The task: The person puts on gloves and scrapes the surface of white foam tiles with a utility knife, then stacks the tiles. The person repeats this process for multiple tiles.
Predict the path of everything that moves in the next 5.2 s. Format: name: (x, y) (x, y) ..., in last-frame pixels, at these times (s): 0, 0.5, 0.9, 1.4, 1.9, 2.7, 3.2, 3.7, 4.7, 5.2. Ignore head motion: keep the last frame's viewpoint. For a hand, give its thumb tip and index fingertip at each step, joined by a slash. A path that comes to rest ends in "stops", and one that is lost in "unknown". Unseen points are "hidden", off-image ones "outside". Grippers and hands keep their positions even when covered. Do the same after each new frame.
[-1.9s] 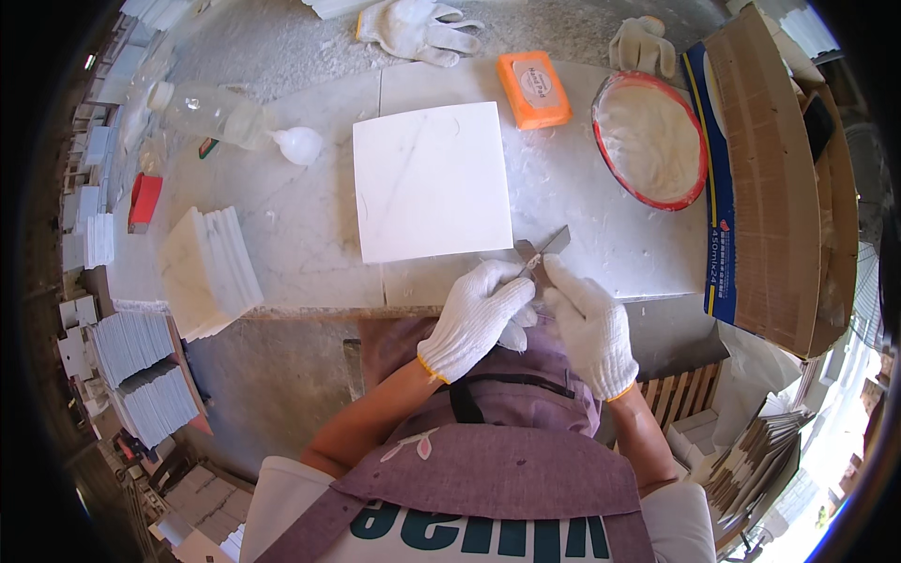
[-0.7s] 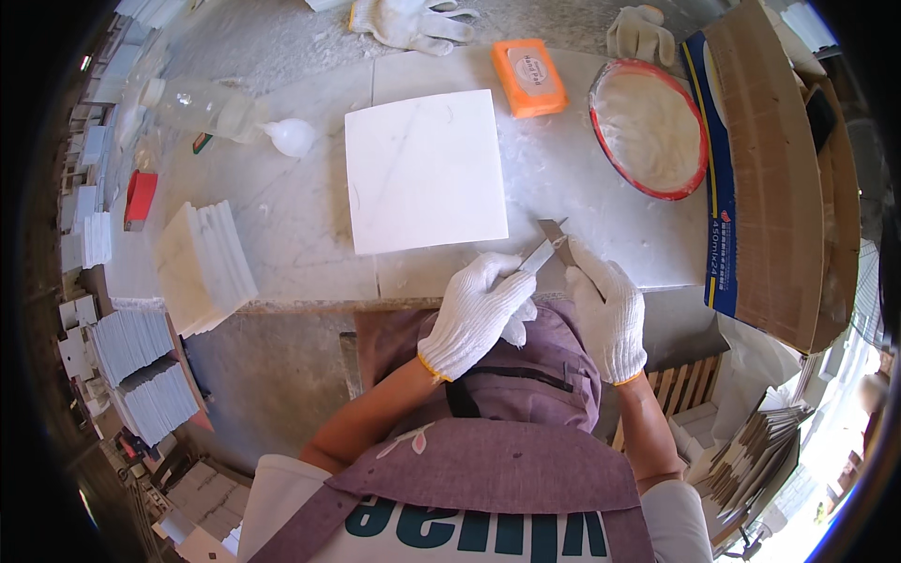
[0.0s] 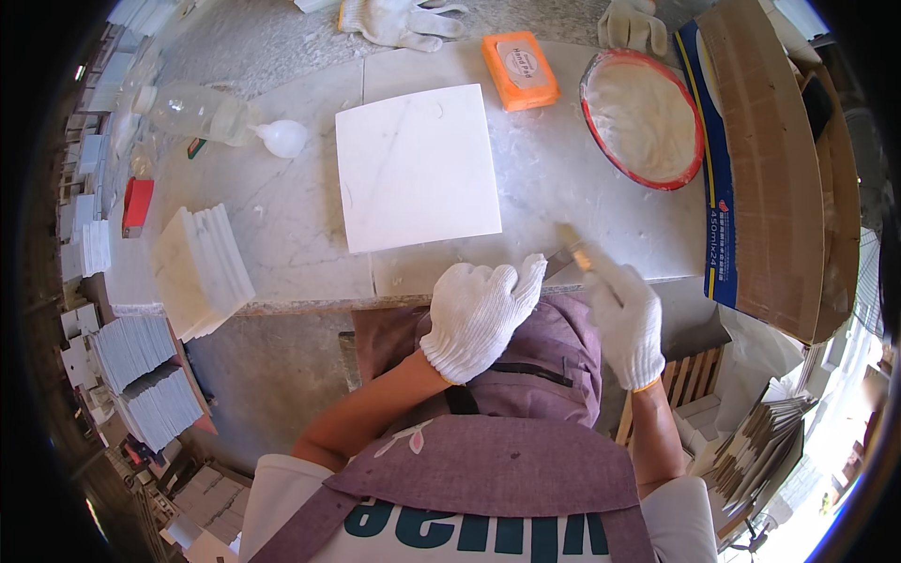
flat metal scraper blade: (558, 262) (562, 227) (580, 159) (595, 82) stops
flat metal scraper blade: (576, 249) (601, 231) (653, 229) (658, 228) (668, 201) (629, 155) (633, 144) (494, 129) (548, 169) (490, 146)
left hand: (512, 285)/(536, 255) (521, 262)/(531, 234) (542, 163)/(543, 135) (590, 56)/(562, 32) (448, 165)/(447, 110) (388, 221)/(377, 183) (391, 217)/(382, 183) (392, 215)/(383, 182) (311, 169)/(265, 156) (309, 144)/(286, 137)
right hand: (589, 286)/(586, 253) (617, 270)/(634, 226) (655, 269)/(667, 234) (668, 273)/(672, 241) (681, 243)/(684, 214) (655, 177)/(649, 158) (664, 170)/(653, 151) (525, 150)/(520, 131) (548, 196)/(537, 185) (520, 170)/(508, 140)

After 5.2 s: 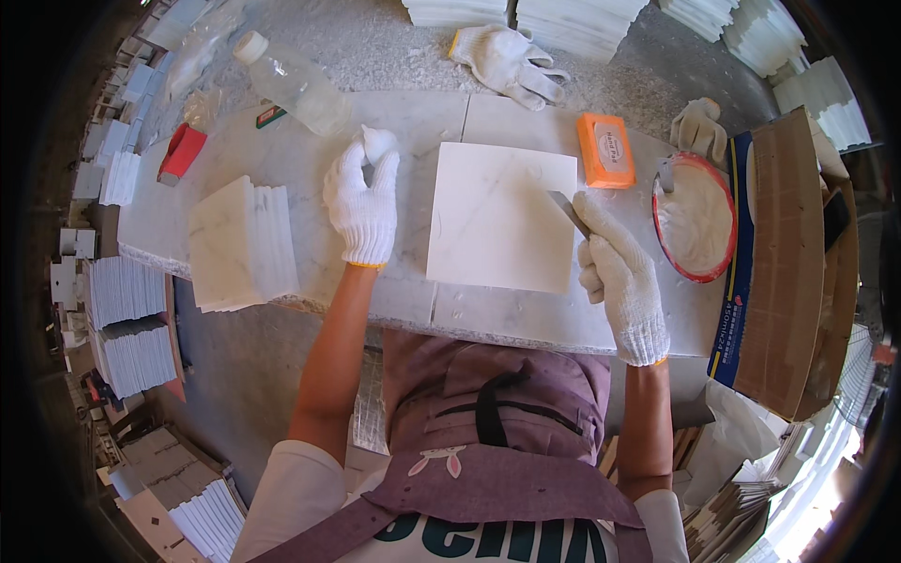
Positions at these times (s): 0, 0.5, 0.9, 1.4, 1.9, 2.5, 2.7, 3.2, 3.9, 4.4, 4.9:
flat metal scraper blade: (570, 214) (549, 193) (540, 181) (538, 175) (548, 174) (549, 183) (535, 185) (596, 227) (591, 234) stops
small white squeeze bottle: (379, 144) (378, 144) (378, 144) (377, 143) (377, 143) (375, 143) (375, 143) (378, 137) (497, 158) stops
right hand: (593, 243)/(584, 212) (562, 220)/(559, 186) (561, 215)/(556, 183) (564, 208)/(558, 181) (560, 201)/(552, 169) (563, 218)/(555, 181) (558, 225)/(545, 184) (590, 265)/(604, 230) (583, 269)/(603, 236) stops

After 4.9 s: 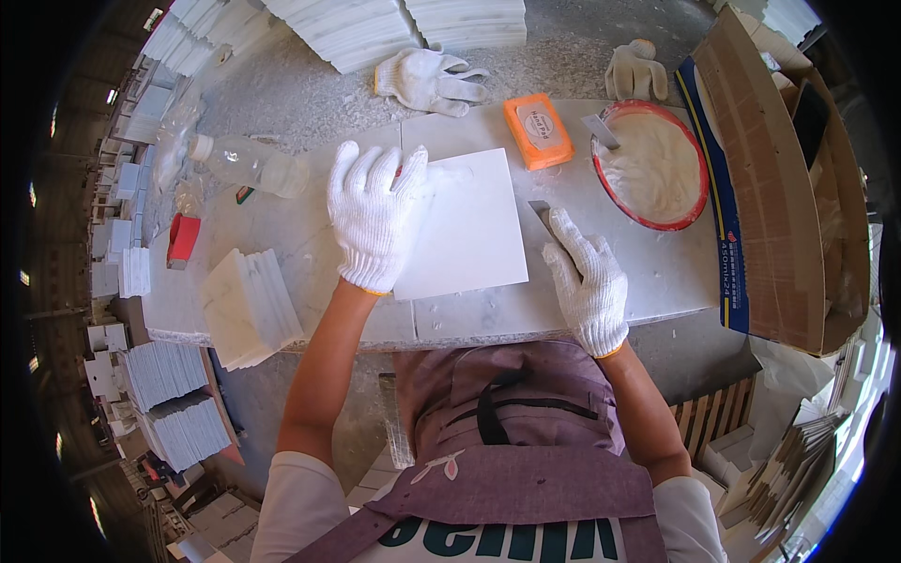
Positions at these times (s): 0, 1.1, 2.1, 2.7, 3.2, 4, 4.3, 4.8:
flat metal scraper blade: (543, 217) (553, 215) (555, 216) (615, 242) (618, 230) (585, 162) (494, 155) (470, 155)
small white squeeze bottle: (421, 180) (413, 180) (327, 187) stops
left hand: (421, 184)/(419, 157) (405, 181)/(393, 150) (341, 210)/(299, 192) (479, 196)/(463, 143) (508, 255)/(513, 206) (549, 292)/(538, 235) (511, 308)/(510, 265) (452, 287)/(448, 257)
right hand: (549, 253)/(557, 214) (555, 251)/(564, 214) (564, 251)/(570, 215) (602, 278)/(584, 254) (612, 271)/(595, 262) (592, 219)/(596, 169) (524, 191)/(519, 158) (499, 182)/(495, 153)

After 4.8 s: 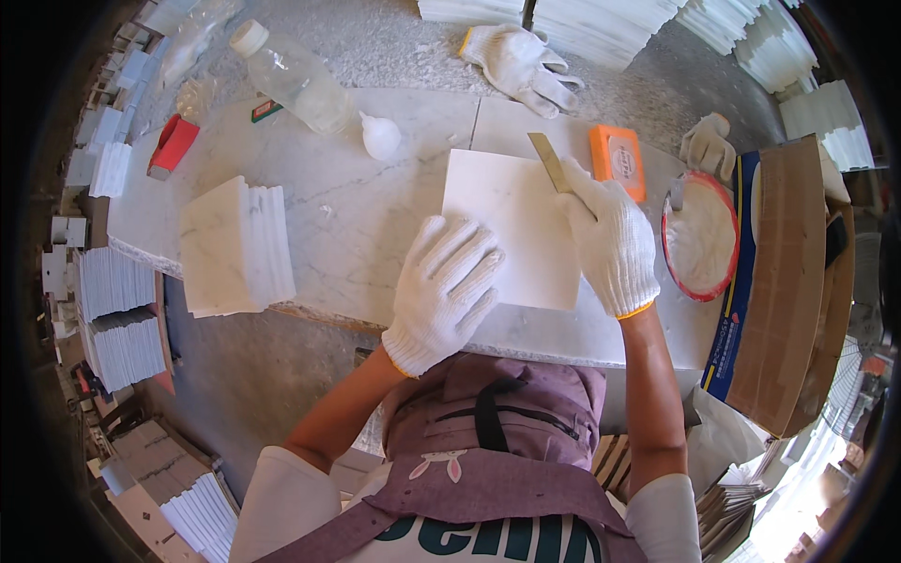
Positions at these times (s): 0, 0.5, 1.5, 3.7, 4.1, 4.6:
flat metal scraper blade: (549, 162) (540, 153) (519, 166) (527, 168) (560, 207) (586, 303)
left hand: (487, 291)/(495, 259) (485, 290)/(493, 258) (486, 288)/(496, 254) (490, 286)/(495, 251) (492, 287)/(493, 254) (566, 369)/(565, 337)
right hand: (571, 201)/(572, 169) (568, 194)/(562, 160) (559, 194)/(545, 162) (570, 188)/(548, 159) (586, 256)/(583, 216) (581, 352)/(591, 314)

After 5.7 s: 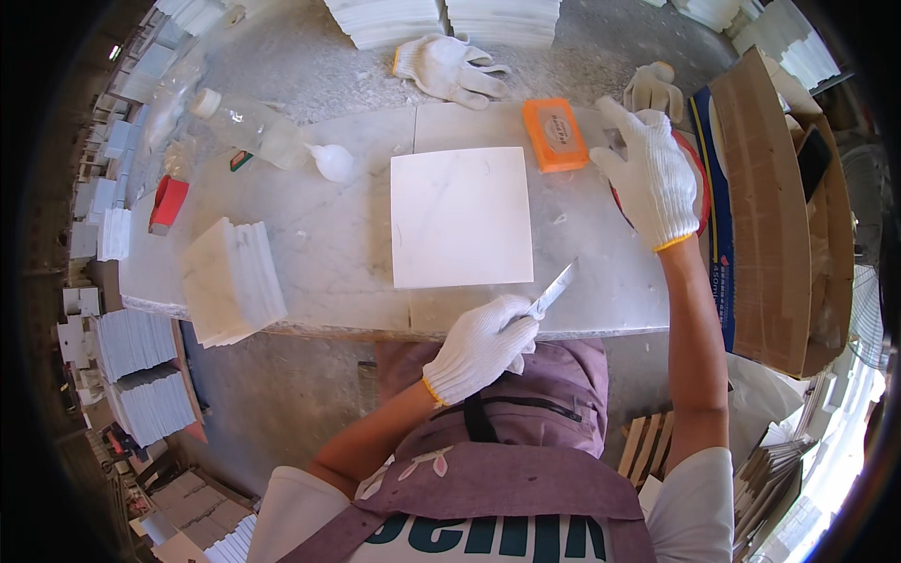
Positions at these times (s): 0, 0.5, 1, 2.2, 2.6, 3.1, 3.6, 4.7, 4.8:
flat metal scraper blade: hidden (591, 281) (546, 295) (578, 311) (575, 320) (661, 282) (632, 301) (566, 292) (564, 292)
flat metal scraper blade: (555, 289) (557, 293) (557, 287) hidden (563, 311) (598, 253) (629, 171) stops
left hand: (531, 323)/(536, 318) (534, 319)/(535, 323) (531, 317)/(528, 322) (526, 334)/(533, 310) (518, 335)/(531, 310) (555, 280)/(560, 256) (637, 147)/(604, 125) (497, 251)/(492, 197) (487, 261)/(485, 211)
right hand: (609, 150)/(612, 122) (626, 291)/(635, 277) (551, 331)/(557, 297) (587, 342)/(591, 309) (586, 353)/(586, 322) (659, 320)/(673, 286) (627, 343)/(649, 300) (560, 327)/(595, 273) (560, 329)/(593, 272)

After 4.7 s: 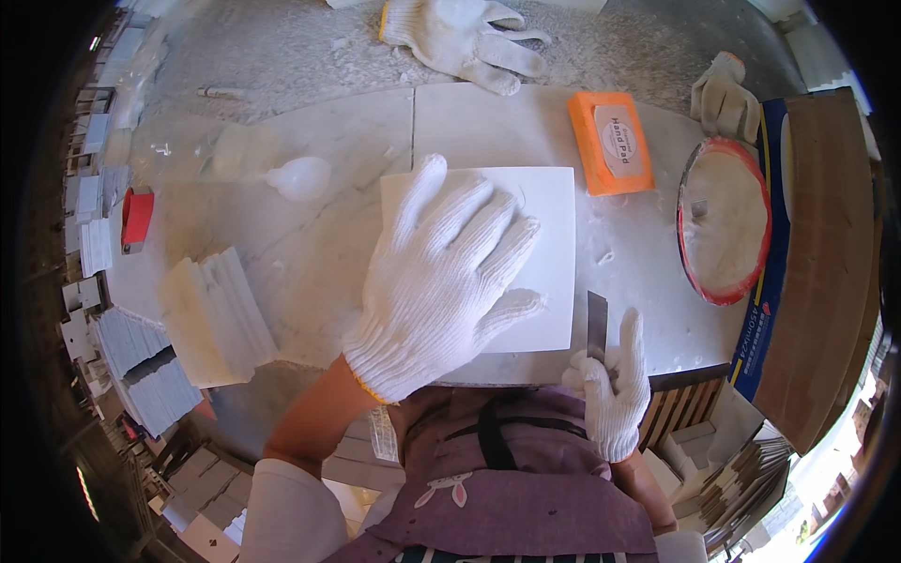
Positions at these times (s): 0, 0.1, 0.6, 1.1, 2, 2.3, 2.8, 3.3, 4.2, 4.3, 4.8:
flat metal scraper blade: (597, 325) (595, 325) (591, 326) (726, 280) (701, 255) (666, 272) (556, 241) (634, 231) (564, 260) (558, 265) (542, 245)
white square tile: (479, 259) (479, 259) (479, 259) (479, 259) (484, 280) stops
left hand: (528, 302)/(525, 230) (515, 317)/(516, 252) (487, 177)/(487, 152) (497, 159)/(485, 151) (386, 294)/(381, 265) (391, 297)/(389, 268) (397, 298)/(394, 267) stops
right hand: (587, 365)/(633, 308) (586, 368)/(631, 308) (587, 365)/(602, 317) (732, 319)/(741, 282) (720, 285)/(717, 253) (692, 309)/(685, 272) (584, 277)/(587, 240) (638, 299)/(617, 251) (583, 305)/(582, 251) (575, 306)/(572, 253) (562, 280)/(556, 231)

